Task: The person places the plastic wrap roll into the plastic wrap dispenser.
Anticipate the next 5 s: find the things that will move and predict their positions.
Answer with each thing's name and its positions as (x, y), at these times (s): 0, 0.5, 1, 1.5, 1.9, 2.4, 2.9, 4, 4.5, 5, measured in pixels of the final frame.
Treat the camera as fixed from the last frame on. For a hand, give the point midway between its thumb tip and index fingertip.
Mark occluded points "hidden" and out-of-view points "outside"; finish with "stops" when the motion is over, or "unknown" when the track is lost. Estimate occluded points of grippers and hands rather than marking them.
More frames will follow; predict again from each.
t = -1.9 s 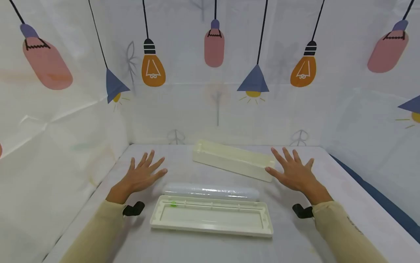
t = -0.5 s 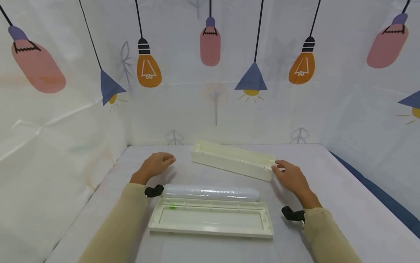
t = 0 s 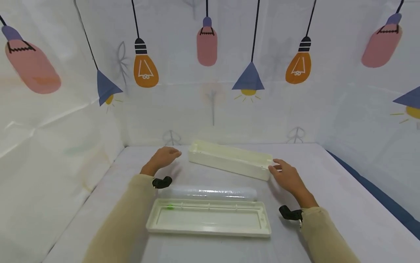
cream plastic dispenser box: (230, 160) (230, 160) (230, 160) (230, 160) (230, 159) (230, 159) (231, 158) (228, 155) (225, 154) (221, 155)
left hand: (179, 154) (185, 151) (188, 150) (191, 151) (191, 150) (191, 150) (191, 148) (187, 147) (182, 147) (179, 148)
right hand: (274, 164) (273, 164) (273, 164) (272, 164) (272, 164) (272, 164) (275, 162) (271, 160) (267, 157) (263, 157)

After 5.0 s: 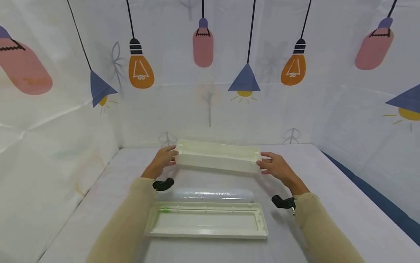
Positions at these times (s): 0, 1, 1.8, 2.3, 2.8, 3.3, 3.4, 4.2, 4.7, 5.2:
cream plastic dispenser box: (218, 156) (214, 157) (210, 163) (205, 167) (205, 170) (206, 172) (206, 173) (205, 177) stops
left hand: (175, 150) (171, 152) (165, 161) (163, 167) (162, 169) (161, 171) (160, 171) (154, 184) (158, 189) (159, 192)
right hand: (260, 159) (256, 158) (254, 161) (252, 164) (251, 167) (252, 169) (253, 170) (256, 186) (252, 192) (250, 196)

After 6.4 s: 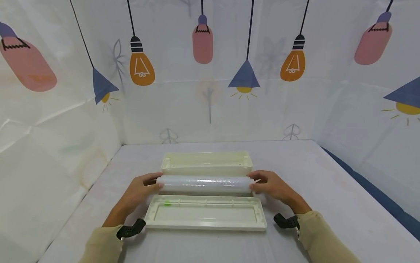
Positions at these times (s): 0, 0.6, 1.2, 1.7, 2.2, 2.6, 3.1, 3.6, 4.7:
plastic wrap roll: (205, 184) (206, 179) (208, 175) (206, 169) (206, 164) (206, 162) (206, 158) stops
left hand: (161, 181) (161, 176) (161, 174) (160, 166) (159, 162) (160, 160) (160, 158) stops
right hand: (250, 184) (250, 179) (253, 174) (251, 167) (250, 161) (249, 159) (250, 156) (248, 154) (247, 154)

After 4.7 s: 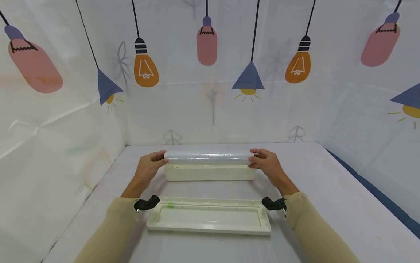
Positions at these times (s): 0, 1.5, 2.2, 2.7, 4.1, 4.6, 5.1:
left hand: (166, 157) (165, 158) (167, 164) (167, 164) (165, 165) (157, 170) (158, 178)
right hand: (251, 156) (249, 156) (249, 156) (249, 156) (254, 154) (258, 158) (262, 166)

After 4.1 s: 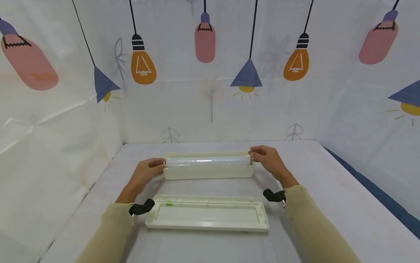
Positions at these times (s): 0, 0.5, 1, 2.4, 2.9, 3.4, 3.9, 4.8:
cream dispenser lid with green cutter: (207, 213) (207, 213) (207, 213) (207, 213) (208, 213) (207, 209) (208, 201) (210, 187)
left hand: (163, 164) (155, 168) (156, 177) (161, 196) (160, 200) (162, 194) (162, 188) (160, 176)
right hand: (252, 152) (256, 156) (260, 164) (255, 198) (257, 203) (257, 198) (256, 187) (259, 173)

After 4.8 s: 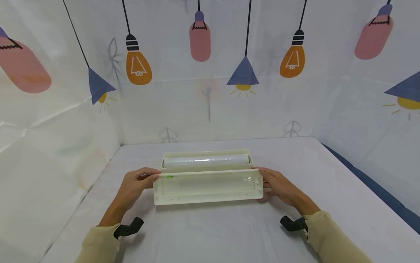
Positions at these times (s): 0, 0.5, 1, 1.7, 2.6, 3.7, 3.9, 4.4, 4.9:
cream dispenser lid with green cutter: (208, 187) (208, 184) (207, 175) (209, 171) (210, 161) (211, 150) (211, 150) (209, 151) (208, 154)
left hand: (158, 177) (157, 174) (157, 171) (158, 170) (156, 160) (162, 152) (163, 153) (164, 155) (163, 158)
right hand: (257, 172) (257, 171) (258, 168) (263, 164) (265, 155) (263, 147) (260, 148) (257, 150) (252, 157)

